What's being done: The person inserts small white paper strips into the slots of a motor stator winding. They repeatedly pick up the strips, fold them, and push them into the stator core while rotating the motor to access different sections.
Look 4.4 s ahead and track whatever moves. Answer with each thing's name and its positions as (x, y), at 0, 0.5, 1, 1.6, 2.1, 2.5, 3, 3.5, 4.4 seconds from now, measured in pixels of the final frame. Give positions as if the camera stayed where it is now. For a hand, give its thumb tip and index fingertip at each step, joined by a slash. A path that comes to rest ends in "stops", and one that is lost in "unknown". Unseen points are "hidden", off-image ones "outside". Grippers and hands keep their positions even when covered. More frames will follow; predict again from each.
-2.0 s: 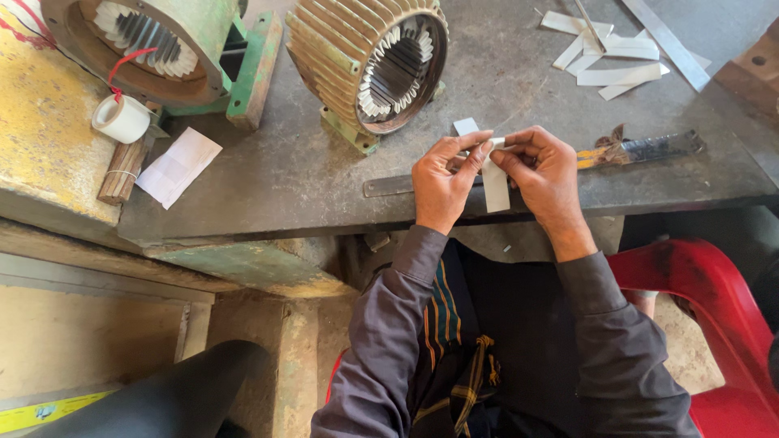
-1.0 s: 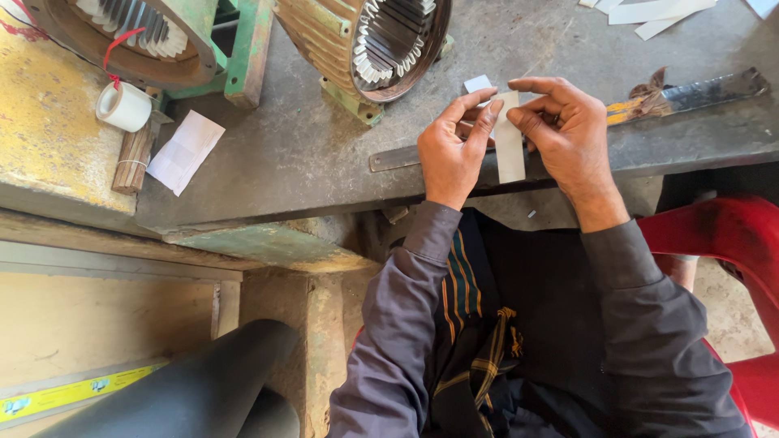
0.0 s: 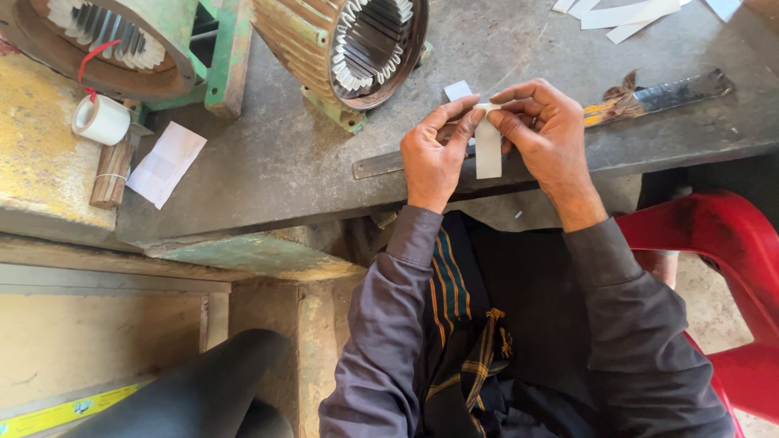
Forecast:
white paper strip: (488, 141) (490, 140) (480, 134) (470, 122) (457, 124) (458, 119) (465, 115) (461, 111) (478, 125)
left hand: (480, 112)/(475, 97) (478, 112)/(474, 95) (463, 102)/(459, 93) (461, 91)/(455, 90) (439, 89)/(435, 87) (440, 85)/(437, 80) (464, 62)/(452, 33) (454, 69)/(435, 50) (471, 97)/(453, 89)
right hand: (492, 114)/(497, 100) (493, 108)/(493, 99) (485, 108)/(487, 84) (475, 95)/(469, 78) (462, 100)/(464, 81) (469, 94)/(473, 84) (476, 90)/(475, 84) (478, 83)/(481, 75) (473, 87)/(479, 73)

